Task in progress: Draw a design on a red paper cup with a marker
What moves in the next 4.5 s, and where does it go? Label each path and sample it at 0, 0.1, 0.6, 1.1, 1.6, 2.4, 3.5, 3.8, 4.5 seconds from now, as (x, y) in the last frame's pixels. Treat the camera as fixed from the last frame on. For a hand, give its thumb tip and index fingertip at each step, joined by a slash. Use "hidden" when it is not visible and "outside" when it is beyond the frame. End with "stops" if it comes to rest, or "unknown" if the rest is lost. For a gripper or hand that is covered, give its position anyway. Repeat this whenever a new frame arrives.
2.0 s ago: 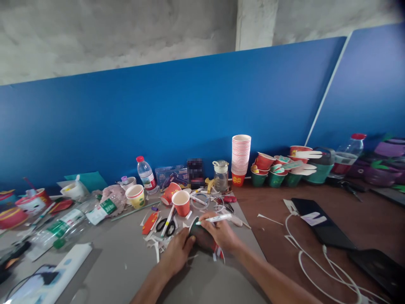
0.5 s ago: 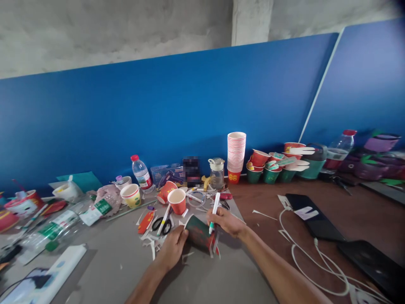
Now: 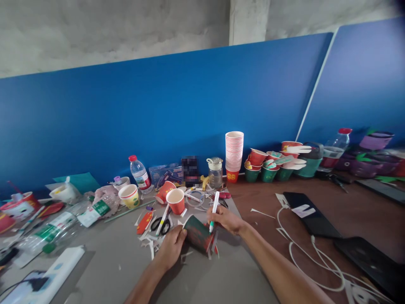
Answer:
white marker with green band: (215, 211) (214, 212) (214, 212) (213, 213) (211, 217) (210, 217) (210, 216) (218, 203) (210, 216)
dark green paper cup: (199, 234) (199, 234) (199, 235) (199, 235) (199, 236) (198, 235) (198, 235) (199, 236) (194, 226)
left hand: (185, 229)/(186, 239) (185, 229)/(186, 238) (185, 229)/(187, 237) (185, 229)/(186, 238) (185, 229)/(185, 239) (185, 228)/(184, 239) (185, 228)/(184, 239) (185, 228)/(186, 238) (181, 225)/(185, 222)
right hand: (206, 216)/(210, 223) (206, 218)/(210, 223) (206, 218)/(210, 224) (206, 219)/(209, 225) (205, 225)/(206, 230) (204, 226)/(207, 231) (203, 226)/(206, 231) (210, 204)/(210, 212) (200, 219)/(198, 203)

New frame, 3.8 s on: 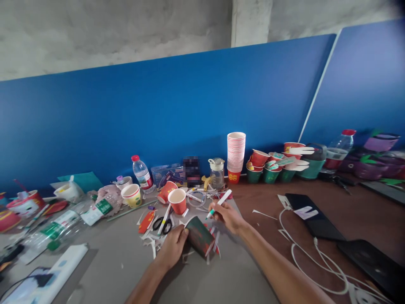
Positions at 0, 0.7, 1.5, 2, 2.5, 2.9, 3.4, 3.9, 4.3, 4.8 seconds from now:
white marker with green band: (220, 203) (212, 216) (206, 228) (205, 224) (214, 214) (210, 216) (207, 221) (210, 218) (212, 214) (219, 213)
dark green paper cup: (200, 236) (195, 226) (188, 227) stops
left hand: (186, 228)/(187, 237) (183, 224)/(186, 222) (190, 234)/(179, 212) (190, 234)/(177, 210) (177, 224)/(171, 209) (172, 220)/(173, 223) (171, 219)/(172, 221) (171, 220)/(172, 220) (168, 224)/(168, 218) (136, 215)/(140, 215)
right hand: (212, 204)/(211, 213) (201, 219)/(199, 203) (203, 232)/(195, 208) (203, 224)/(198, 205) (214, 213)/(210, 195) (212, 218)/(206, 200) (209, 223)/(203, 207) (214, 217)/(207, 200) (219, 213)/(214, 193) (209, 210)/(204, 208)

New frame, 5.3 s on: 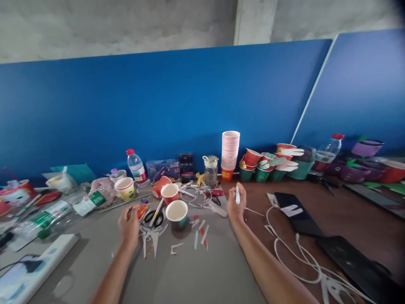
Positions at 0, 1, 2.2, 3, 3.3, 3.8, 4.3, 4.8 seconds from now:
white marker with green band: (238, 194) (204, 209) (192, 187) (191, 189) (197, 184) (204, 228) (188, 241) (189, 257)
left hand: (136, 207)/(138, 207) (164, 219)/(168, 216) (162, 220)/(167, 213) (164, 219)/(166, 212) (156, 211)/(158, 203) (148, 220)/(159, 221) (174, 242)/(179, 246) (156, 229)/(161, 226)
right hand: (232, 190)/(237, 183) (204, 209)/(198, 201) (192, 190)/(187, 182) (194, 192)/(189, 189) (195, 186)/(190, 178) (192, 226)/(190, 223) (175, 248)/(175, 239) (183, 267)/(170, 243)

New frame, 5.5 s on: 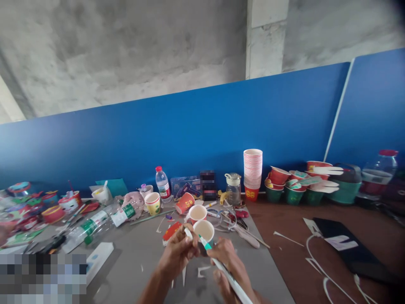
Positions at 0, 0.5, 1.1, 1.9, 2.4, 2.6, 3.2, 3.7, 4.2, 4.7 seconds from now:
white marker with green band: (226, 273) (230, 267) (229, 262) (228, 265) (232, 271) (227, 269) (229, 220) (222, 223) stops
small white marker cap: (189, 234) (195, 240) (198, 243) (200, 244) hidden hidden hidden hidden hidden hidden
left hand: (191, 239)/(192, 231) (197, 245)/(201, 241) (201, 249)/(204, 240) (199, 240)/(205, 245) (201, 243)/(207, 251) (199, 242)/(206, 245) (176, 220)/(179, 221) (185, 233)/(186, 227) (184, 232)/(184, 223) (187, 239)/(193, 237)
right hand: (219, 275)/(208, 258) (221, 262)/(209, 252) (217, 252)/(209, 255) (216, 256)/(208, 257) (221, 261)/(210, 266) (217, 259)/(206, 258) (235, 229)/(227, 209) (232, 232)/(226, 213) (226, 237)/(219, 226) (224, 239)/(218, 230)

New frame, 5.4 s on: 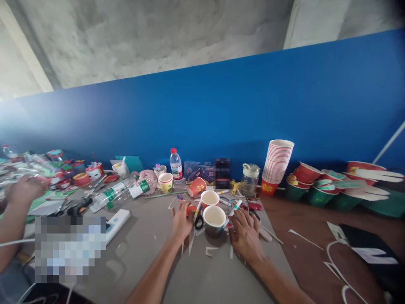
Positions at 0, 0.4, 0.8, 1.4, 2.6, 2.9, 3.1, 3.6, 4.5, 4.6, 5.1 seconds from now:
dark green paper cup: (214, 221) (214, 221) (214, 221) (214, 221) (214, 221) (214, 221) (214, 221) (214, 221) (217, 216) (218, 223) (222, 237)
red and white paper cutout: hidden hidden hidden (190, 203) (202, 205) (208, 208) (213, 207) (231, 192) (237, 189) stops
white bunny-ear paper cutout: hidden hidden hidden (184, 196) (190, 197) (194, 198) (197, 199) (184, 197) hidden hidden hidden
left hand: (191, 212)/(193, 204) (186, 214)/(190, 208) (183, 209)/(187, 208) (182, 202)/(181, 199) (195, 201)/(191, 196) (199, 204)/(194, 196) (200, 204)/(196, 199) (187, 202)/(187, 200) (210, 217)/(210, 211) (210, 218)/(210, 215) (208, 237)/(216, 228)
right hand: (234, 227)/(228, 219) (234, 227)/(228, 218) (234, 227)/(228, 219) (235, 226)/(228, 217) (217, 202)/(214, 195) (210, 207)/(207, 200) (217, 205)/(210, 198) (237, 195)/(229, 182) (246, 192)/(237, 184) stops

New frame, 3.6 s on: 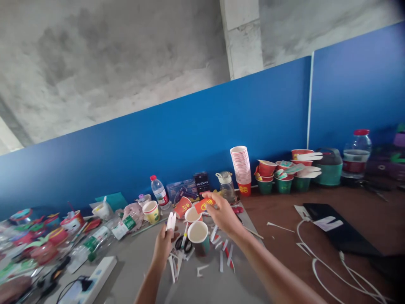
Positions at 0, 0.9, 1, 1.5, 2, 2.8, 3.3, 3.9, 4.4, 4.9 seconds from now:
dark green paper cup: (199, 238) (200, 232) (202, 239) (208, 252) (214, 257) (210, 257) (221, 217) stops
red paper cup: (193, 217) (193, 217) (193, 217) (193, 217) (193, 217) (178, 211) (181, 216) (199, 230) (211, 247) (199, 233)
red and white paper cutout: (204, 204) (206, 200) (206, 201) (206, 202) (207, 200) (202, 225) (200, 236) (204, 217) (205, 231) (189, 222)
left hand: (174, 227)/(175, 224) (194, 235)/(195, 229) (194, 235)/(196, 233) (197, 257)/(202, 245) (190, 234)/(192, 224) (174, 217)/(175, 221) (178, 220)/(180, 225) (194, 223)/(196, 221) (205, 237)/(209, 235) (193, 227)/(197, 225)
right hand: (209, 206)/(202, 196) (212, 202)/(205, 196) (212, 202)/(205, 197) (212, 203)/(204, 197) (214, 201)/(205, 196) outside (206, 235)/(199, 233) (210, 220)/(204, 211) (209, 228)/(200, 219) (203, 218)/(198, 211)

